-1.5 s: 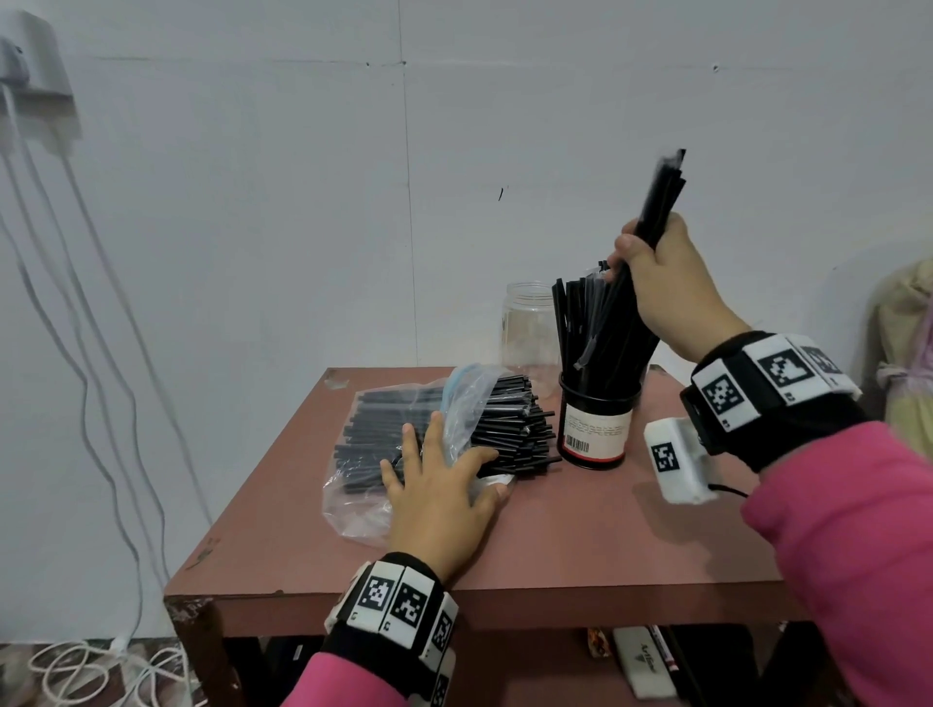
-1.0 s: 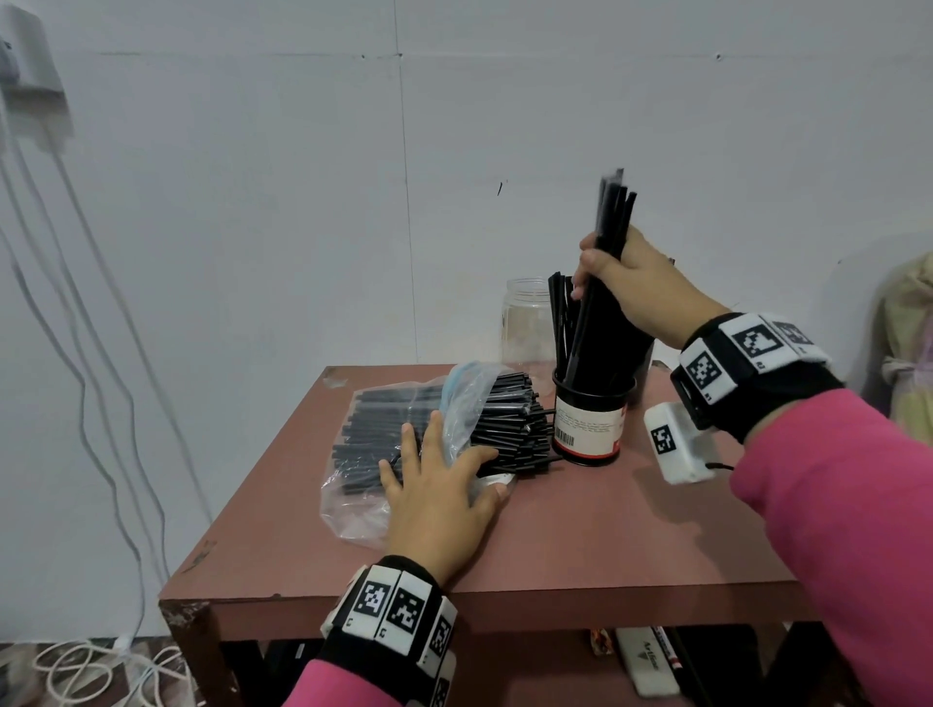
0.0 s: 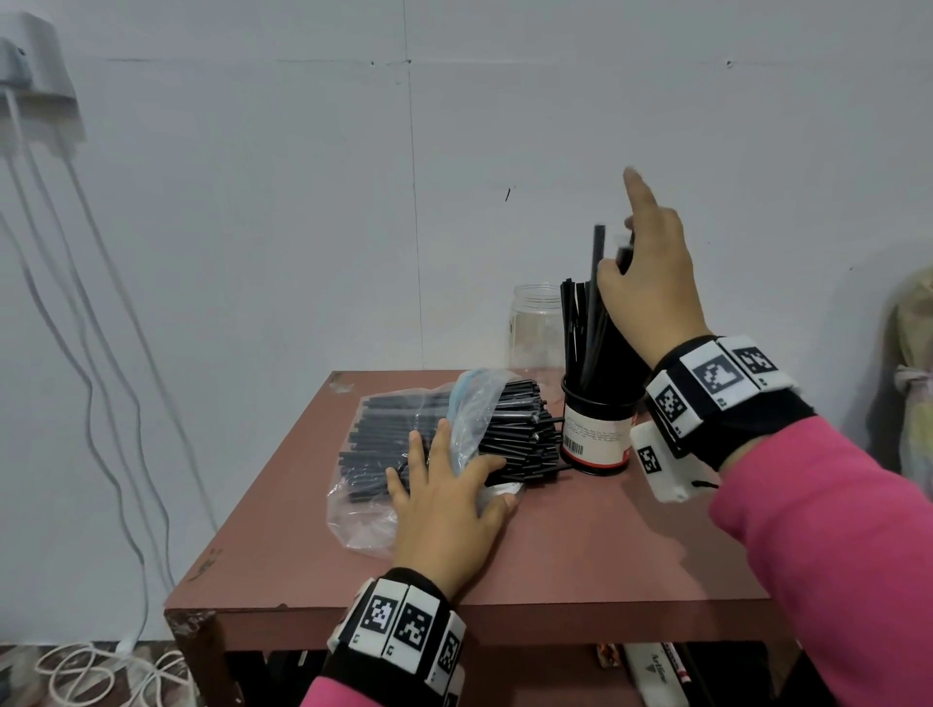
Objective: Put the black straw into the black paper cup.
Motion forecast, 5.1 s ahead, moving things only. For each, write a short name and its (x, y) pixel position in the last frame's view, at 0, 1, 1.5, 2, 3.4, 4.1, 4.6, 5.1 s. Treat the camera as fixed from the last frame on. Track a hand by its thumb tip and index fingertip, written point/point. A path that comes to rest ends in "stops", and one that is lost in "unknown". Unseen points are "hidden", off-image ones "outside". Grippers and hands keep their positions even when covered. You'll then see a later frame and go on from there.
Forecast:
left hand: (515, 489)/(507, 456) (514, 487)/(504, 456) (512, 488)/(483, 421) (504, 491)/(511, 444) (482, 485)/(462, 448) (485, 488)/(468, 438) (482, 481)/(461, 430) (477, 473)/(443, 414)
right hand: (618, 256)/(624, 177) (585, 314)/(574, 306) (629, 409)/(601, 404) (549, 494)/(560, 449) (522, 473)/(525, 453) (541, 440)/(539, 428) (525, 464)/(574, 420) (533, 468)/(587, 431)

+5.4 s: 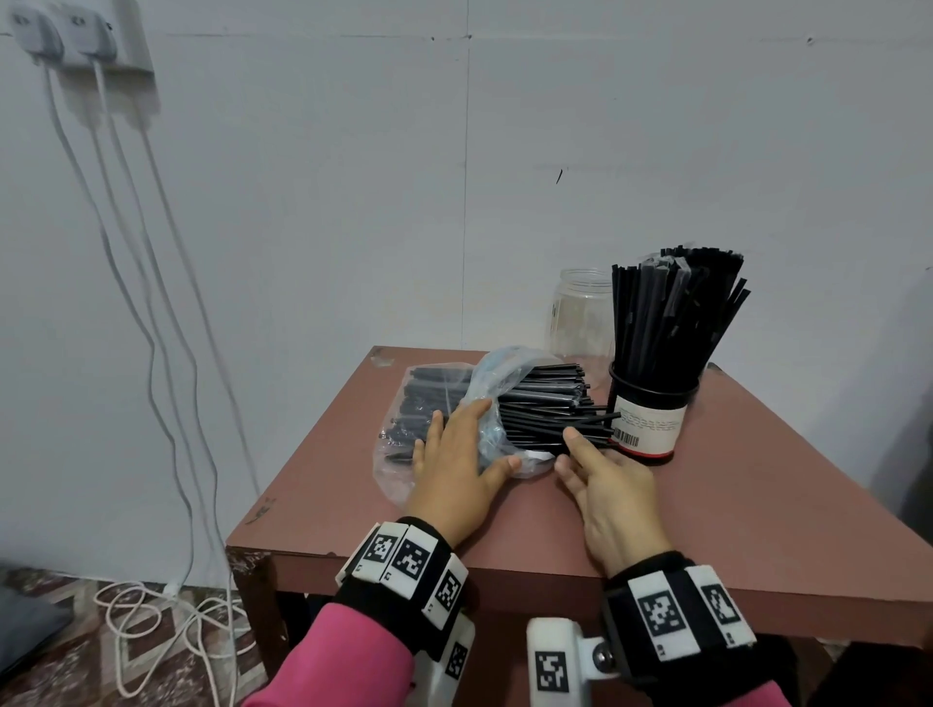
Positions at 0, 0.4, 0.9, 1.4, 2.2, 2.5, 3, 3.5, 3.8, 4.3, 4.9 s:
bunch of black straws: (551, 429) (554, 429) (559, 435) (560, 433) (681, 373) (683, 341) (602, 335) (527, 385) (519, 381) (513, 382) (536, 271)
single black straw: hidden hidden hidden hidden hidden (630, 476) (630, 476) (581, 466) (579, 460) (568, 464) hidden
left hand: (516, 449)/(487, 391) (516, 451)/(488, 393) (518, 456)/(510, 400) (515, 452)/(501, 398) (536, 442)/(527, 385) (576, 402)/(566, 339) (575, 386)/(617, 356) (544, 407)/(553, 412) (538, 402)/(549, 406) (532, 399)/(544, 401) (564, 289)/(571, 285)
right hand: (566, 431)/(572, 434) (594, 420)/(593, 420) (597, 418)/(585, 421) (572, 414)/(566, 419) (699, 337)/(683, 351) (689, 300)/(675, 317) (603, 358)/(612, 312) (634, 478)/(633, 481) (629, 475)/(625, 472) (593, 462)/(582, 441) (620, 337)/(717, 310)

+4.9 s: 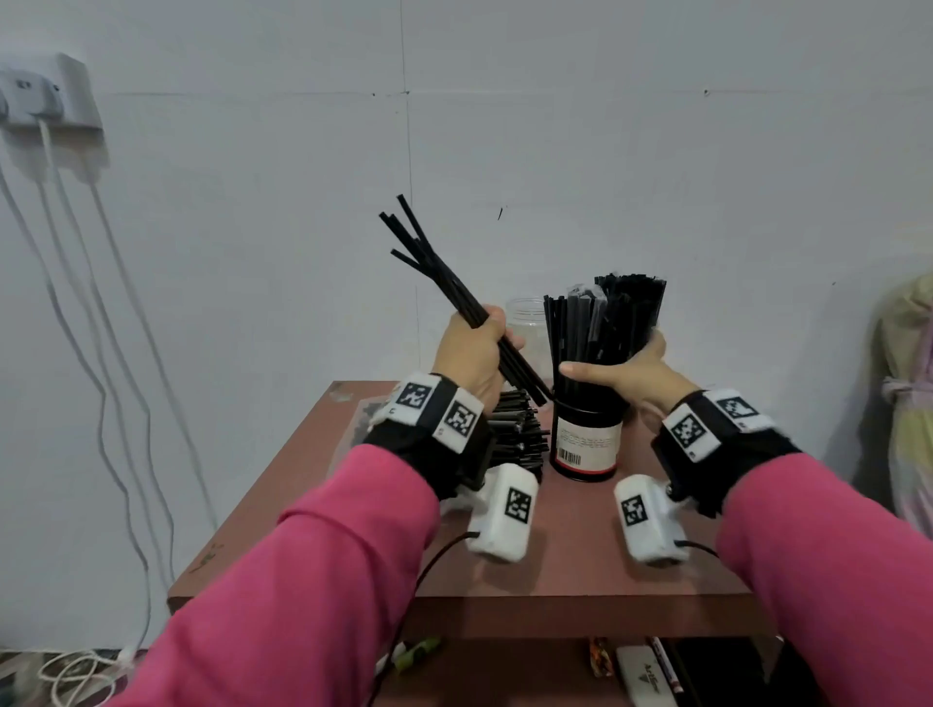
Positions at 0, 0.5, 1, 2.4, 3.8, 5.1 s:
bunch of black straws: (469, 306) (531, 332) (549, 336) hidden hidden hidden
left hand: (497, 321)/(502, 318) (549, 329)/(555, 324) (567, 341)/(569, 335) (599, 350)/(571, 328) (581, 362)/(553, 303) (482, 507)/(453, 478)
right hand: (554, 362)/(644, 332) (572, 355)/(600, 347) (561, 405)/(593, 355) (586, 265)/(567, 287) (624, 279)/(621, 267) (494, 475)/(504, 454)

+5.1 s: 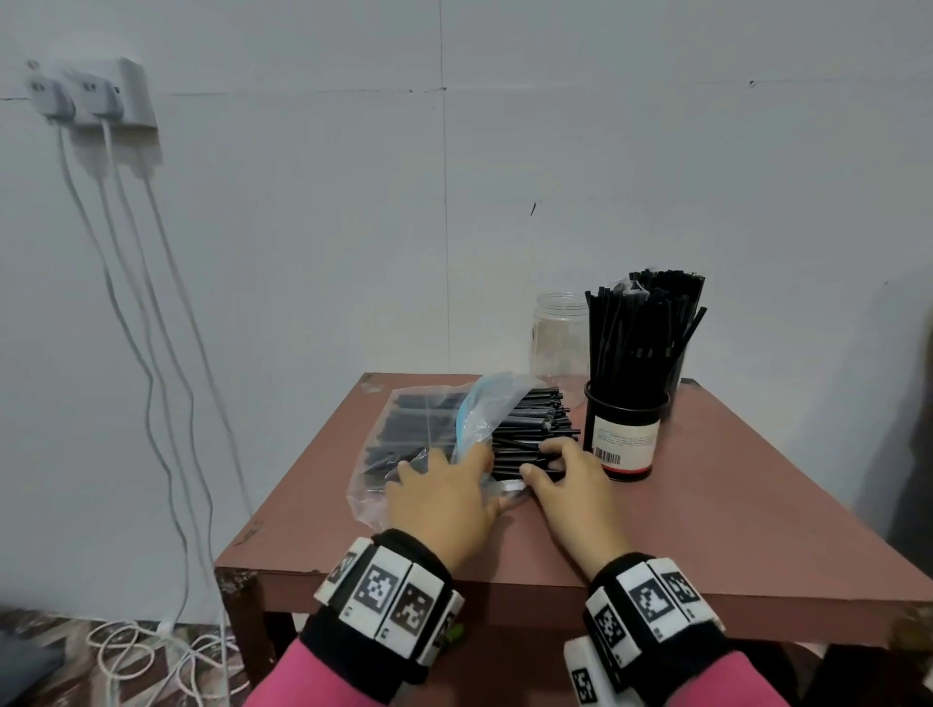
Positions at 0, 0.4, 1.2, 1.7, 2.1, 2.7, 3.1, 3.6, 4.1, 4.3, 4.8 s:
small bunch of black straws: hidden hidden (534, 465) (537, 461) (543, 460) (534, 453) (536, 451) (555, 449) (576, 453) (591, 451) (676, 412)
left hand: (513, 496)/(485, 468) (495, 472)/(495, 441) (507, 471)/(518, 441) (502, 470)/(508, 438) (501, 470)/(510, 440) (505, 466)/(502, 436) (505, 466)/(504, 436) (504, 469)/(502, 435) (503, 470)/(501, 435) (502, 469)/(499, 433) (514, 472)/(510, 435)
right hand: (524, 467)/(535, 446) (530, 481)/(526, 454) (538, 465)/(535, 456) (546, 460)/(545, 447) (569, 451)/(595, 433) (589, 435)/(577, 421) (553, 451)/(549, 433) (572, 437)/(569, 427) (590, 437)/(584, 430) (610, 435)/(606, 430) (693, 392)/(687, 386)

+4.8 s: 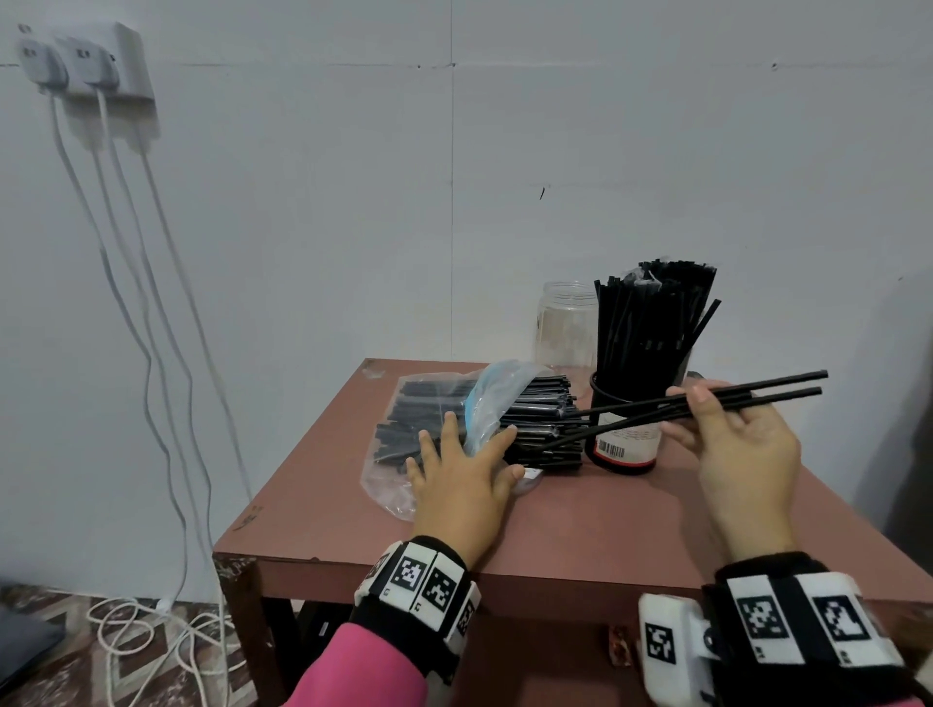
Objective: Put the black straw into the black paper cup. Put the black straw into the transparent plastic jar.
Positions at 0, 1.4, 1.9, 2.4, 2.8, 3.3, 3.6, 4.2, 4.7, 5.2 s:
black paper cup with white label: (625, 430) (638, 428) (639, 427) (639, 428) (638, 429) (639, 429) (639, 428) (648, 433) (633, 377) (477, 291)
small bunch of black straws: (685, 407) (744, 277) (700, 282) (683, 295) (692, 263) hidden hidden hidden hidden hidden
left hand: (517, 463)/(513, 425) (650, 401)/(606, 353) (648, 399)/(609, 356) (648, 400)/(607, 355) (647, 399)/(608, 356) (648, 400)/(607, 356) (646, 401)/(606, 358) (674, 403)/(616, 357) (651, 336)/(619, 318) (491, 247)/(461, 243)
right hand: (703, 386)/(698, 381) (716, 275)/(718, 269) (683, 274)/(679, 272) (633, 326)/(676, 242) (641, 289)/(646, 243) (684, 283)/(672, 229) (667, 287)/(652, 273) (722, 255)/(707, 238) (805, 223)/(780, 208) (584, 307)/(571, 268)

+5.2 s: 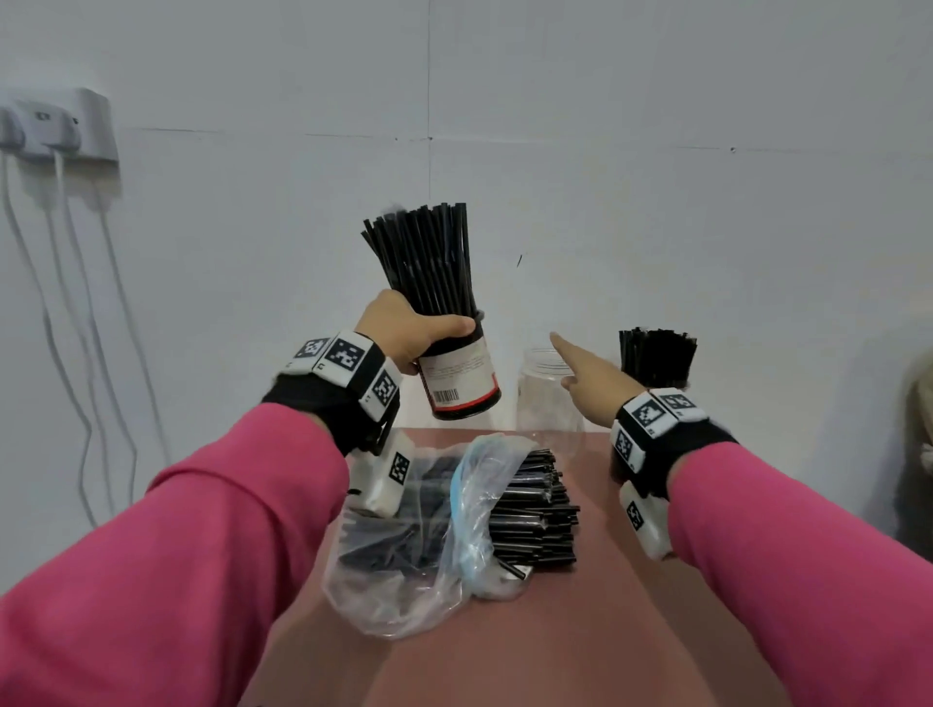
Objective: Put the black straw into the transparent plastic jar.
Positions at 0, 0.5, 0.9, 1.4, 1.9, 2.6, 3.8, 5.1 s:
black paper cup with white label: (456, 369) (489, 376) (555, 417) (549, 431) stops
transparent plastic jar: (548, 396) (623, 427) (666, 465) (665, 464) (661, 467) (652, 469) stops
left hand: (471, 322)/(439, 314) (512, 338)/(468, 322) (580, 394)/(540, 375) (571, 411)/(527, 398) (528, 397)/(496, 393) (514, 602)/(491, 535) (504, 565)/(529, 542) (514, 572)/(490, 533)
right hand: (568, 379)/(553, 337) (634, 385)/(628, 384) (672, 425)/(671, 434) (670, 425)/(668, 433) (675, 427)/(663, 424) (648, 494)/(628, 477) (545, 549)/(565, 548) (590, 543)/(616, 518)

